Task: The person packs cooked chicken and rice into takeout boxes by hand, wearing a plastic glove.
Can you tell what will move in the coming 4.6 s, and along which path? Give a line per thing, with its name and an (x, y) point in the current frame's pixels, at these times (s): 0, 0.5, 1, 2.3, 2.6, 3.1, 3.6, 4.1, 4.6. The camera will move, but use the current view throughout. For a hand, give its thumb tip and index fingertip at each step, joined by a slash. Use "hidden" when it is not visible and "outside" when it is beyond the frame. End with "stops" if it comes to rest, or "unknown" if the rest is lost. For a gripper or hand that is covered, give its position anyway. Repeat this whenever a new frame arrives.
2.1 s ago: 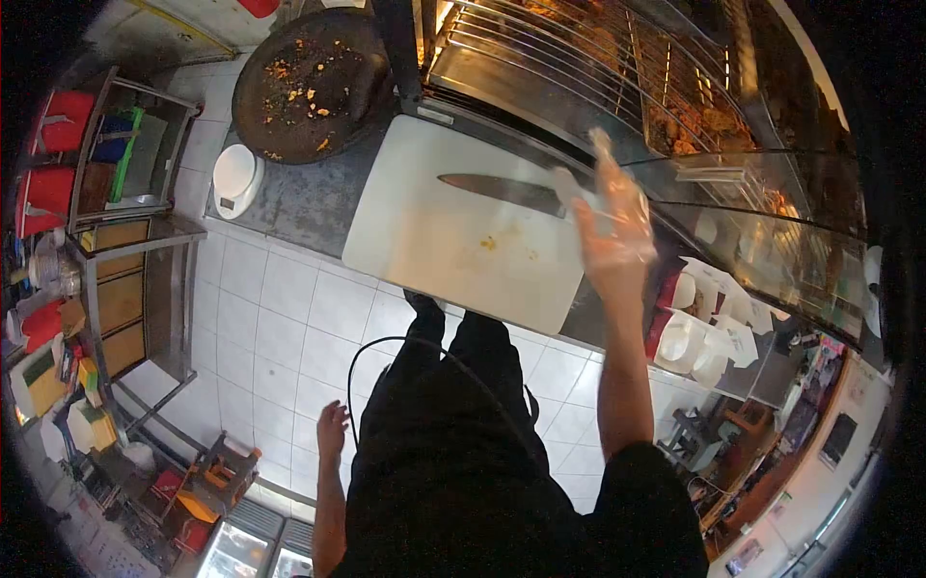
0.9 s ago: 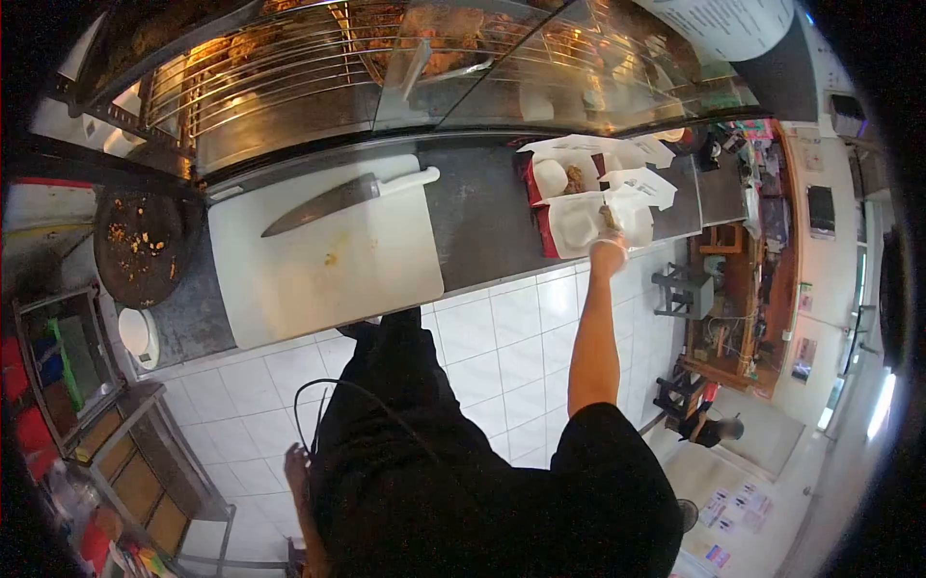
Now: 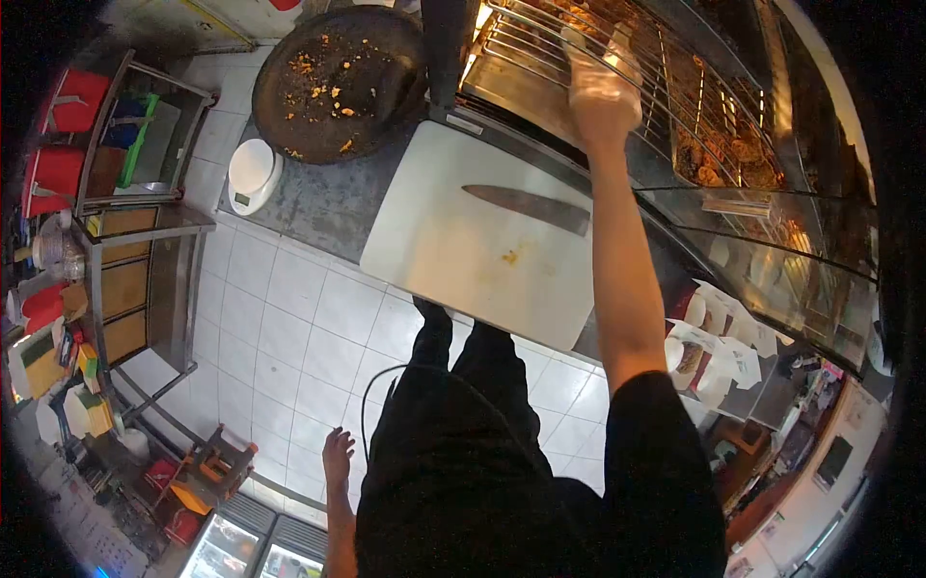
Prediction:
fried chicken piece: hidden (579, 24) (697, 307) (713, 378) stops
fried chicken piece: hidden hidden hidden hidden hidden (567, 35) (711, 272) (765, 351) hidden
left hand: (343, 436)/(341, 427) (338, 438)/(338, 428) (374, 424)/(370, 413) (387, 413)/(384, 404) (361, 453)/(360, 447) (331, 423)/(334, 418) (382, 373)/(383, 368) (448, 401)/(440, 389) (687, 439)/(700, 411)
right hand: (587, 70)/(588, 48) (598, 33)/(595, 29) (703, 323)/(706, 296) (589, 189)/(601, 152) (531, 26)/(532, 14) (557, 45)/(568, 46) (713, 317)/(719, 297) (777, 347)/(773, 349) (713, 358)/(713, 336)

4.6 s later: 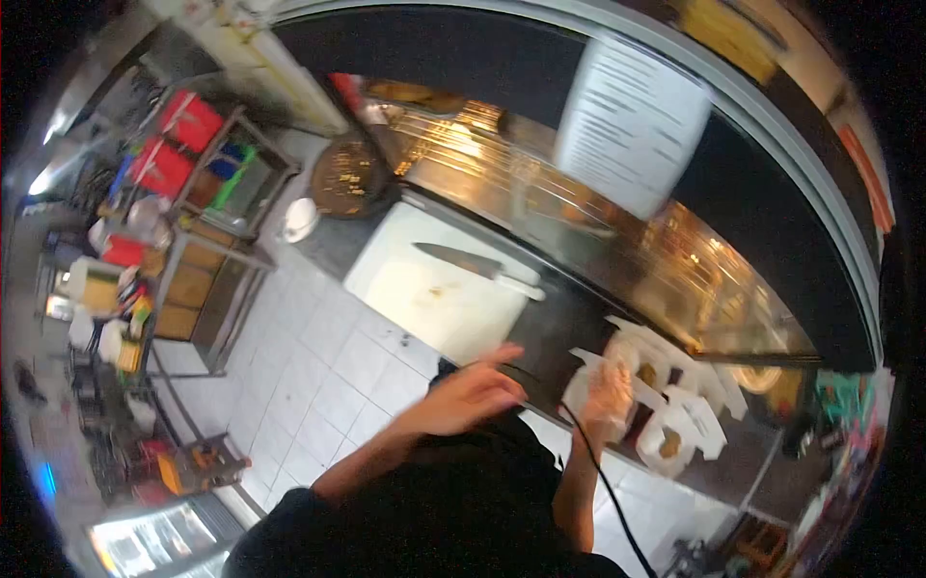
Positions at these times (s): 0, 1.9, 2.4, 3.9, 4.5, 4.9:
printed paper receipt: (631, 124) (631, 124) (631, 124) (671, 353) (783, 439) (729, 441)
sliding glass door with handle: (593, 246) (593, 246) (590, 236) (679, 270) hidden hidden
left hand: (504, 397)/(518, 372) (357, 186)/(356, 177) (491, 183)/(524, 198) (669, 358)/(657, 355) (796, 437)/(796, 433) (737, 433)/(739, 421)
right hand: (611, 379)/(616, 362) (487, 462)/(492, 458) (541, 483)/(541, 480) (673, 484)/(675, 476) (768, 476)/(763, 469) (768, 474)/(767, 475)

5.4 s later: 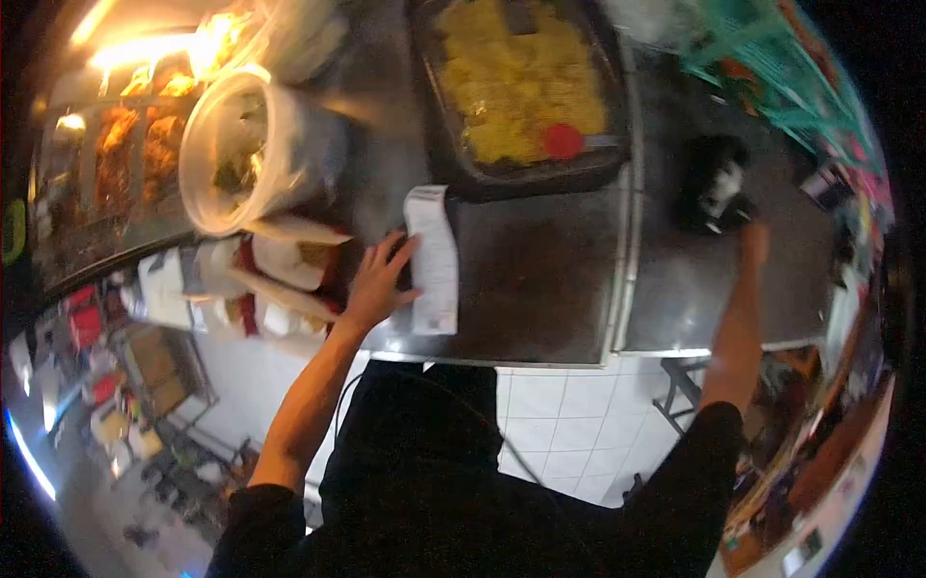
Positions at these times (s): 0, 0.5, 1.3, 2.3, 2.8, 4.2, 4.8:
yellow pen: (744, 215) (645, 299) (440, 263) (442, 266) (446, 270) (471, 258) (472, 258)
left hand: (414, 291)/(416, 239) (413, 286)/(409, 223) (408, 283)/(404, 222) (411, 282)/(406, 224) (413, 282)/(407, 223) (408, 283)/(399, 226) (269, 332)/(264, 321)
right hand: (747, 221)/(750, 216) (646, 286)/(648, 285) (419, 240)/(428, 240) (427, 250)/(434, 249) (431, 254)/(439, 251) (447, 257)/(459, 251) (339, 331)/(352, 326)

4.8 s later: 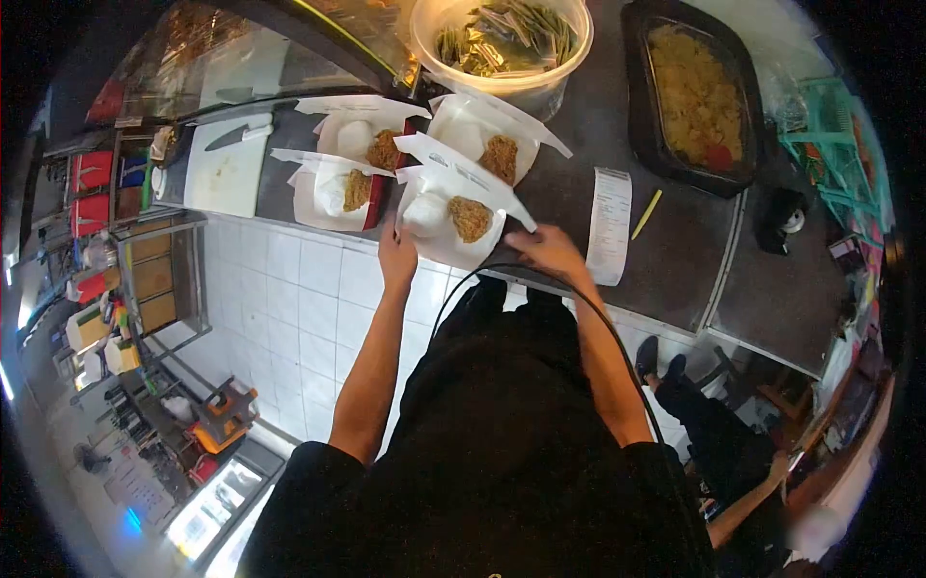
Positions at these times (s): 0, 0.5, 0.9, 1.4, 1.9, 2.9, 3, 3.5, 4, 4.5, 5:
white and red takeout box: (450, 218) (472, 227) (477, 232) (490, 236) (518, 233) (522, 229) (522, 229) (522, 229) (522, 229) (522, 229) (531, 233)
printed paper receipt: (609, 225) (603, 278) (654, 255) (711, 247) (685, 244) (682, 253) (679, 256) (695, 255) (693, 245) (702, 259) (703, 262)
left hand: (407, 228)/(394, 217) (411, 204)/(409, 207) (427, 210)/(421, 215) (444, 234)/(438, 243) (476, 248)/(472, 250) (695, 270)/(713, 246) (696, 268)/(714, 239) (708, 262)/(719, 239) (697, 260)/(715, 240) (702, 265)/(715, 243) (585, 267)/(583, 259)
right hand: (516, 242)/(520, 244) (603, 276)/(619, 278) (661, 257)/(666, 268) (733, 255)/(726, 248) (716, 239)/(717, 247) (696, 275)/(695, 280) (689, 293)/(688, 295) (693, 304)/(705, 286) (696, 298)/(696, 287) (688, 332)/(695, 324) (687, 361)/(689, 365)

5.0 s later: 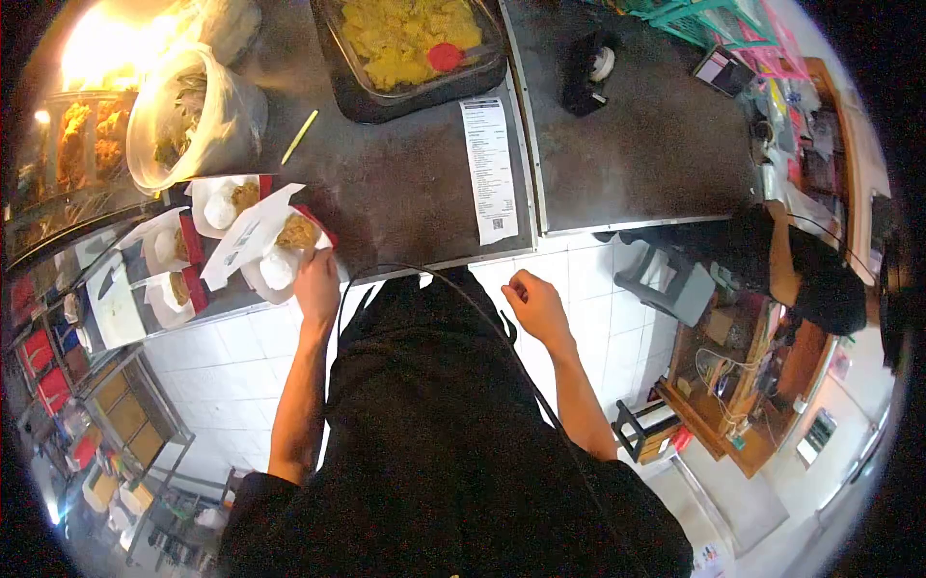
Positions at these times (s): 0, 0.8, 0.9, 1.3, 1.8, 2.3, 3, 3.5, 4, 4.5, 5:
white and red takeout box: (285, 253) (351, 224) (350, 222) (349, 221) (366, 222) (370, 227) (368, 222) (369, 226) (368, 214) (374, 224) (374, 223)
left hand: (333, 257)/(330, 251) (330, 278)/(331, 261) (353, 285)/(356, 267) (293, 239)/(278, 213) (304, 227)/(319, 229) (317, 237)/(319, 245) (341, 232)/(311, 218) (331, 253)/(309, 232) (328, 228)/(325, 233) (363, 253)/(348, 198) (368, 253)/(347, 193)
right hand: (506, 288)/(516, 290) (405, 230)/(413, 226) (403, 224)/(415, 216) (437, 251)/(444, 253) (416, 224)/(422, 222) (430, 221)/(439, 225) (403, 220)/(423, 219) (410, 236)/(427, 207) (411, 206)/(423, 195) (404, 239)/(393, 194) (385, 225)/(386, 185)

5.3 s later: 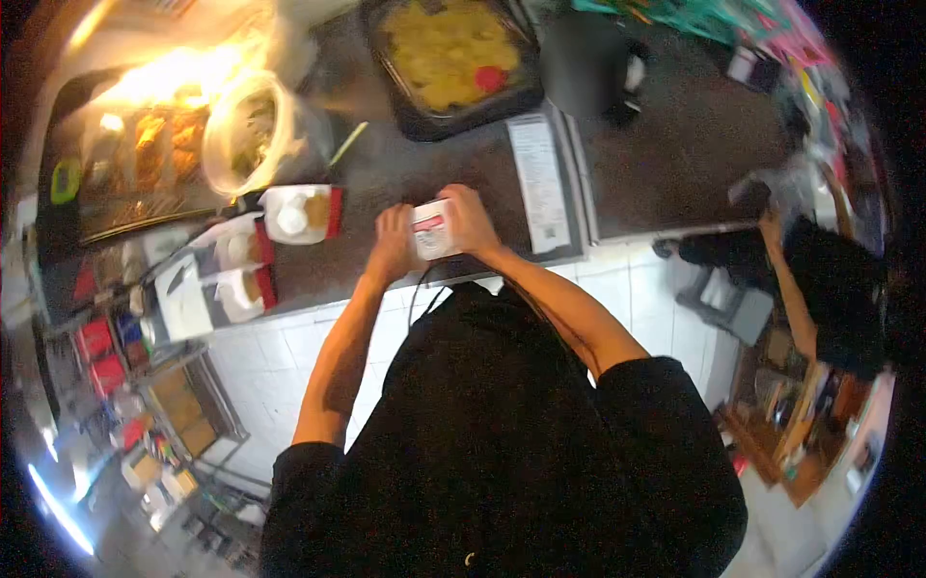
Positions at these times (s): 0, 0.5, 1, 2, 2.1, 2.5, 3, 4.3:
white and red takeout box: (434, 230) (407, 200) (428, 188) (416, 199) (415, 195) (503, 193) (676, 177) (677, 182)
white and red takeout box: (301, 214) (301, 214) (301, 214) (301, 214) (301, 214) (301, 214) (314, 210) (416, 211)
left hand: (427, 259)/(413, 209) (439, 225)/(397, 196) (434, 218)/(413, 191) (432, 210)/(407, 191) (433, 211)/(409, 189) (483, 221)/(460, 179) (357, 218)/(352, 219) (372, 210)/(363, 184)
right hand: (448, 211)/(444, 195) (585, 128)/(592, 121) (621, 90)/(617, 101) (437, 204)/(455, 206) (440, 202)/(450, 205) (538, 198)/(539, 190) (688, 194)/(694, 182) (441, 252)/(451, 233)

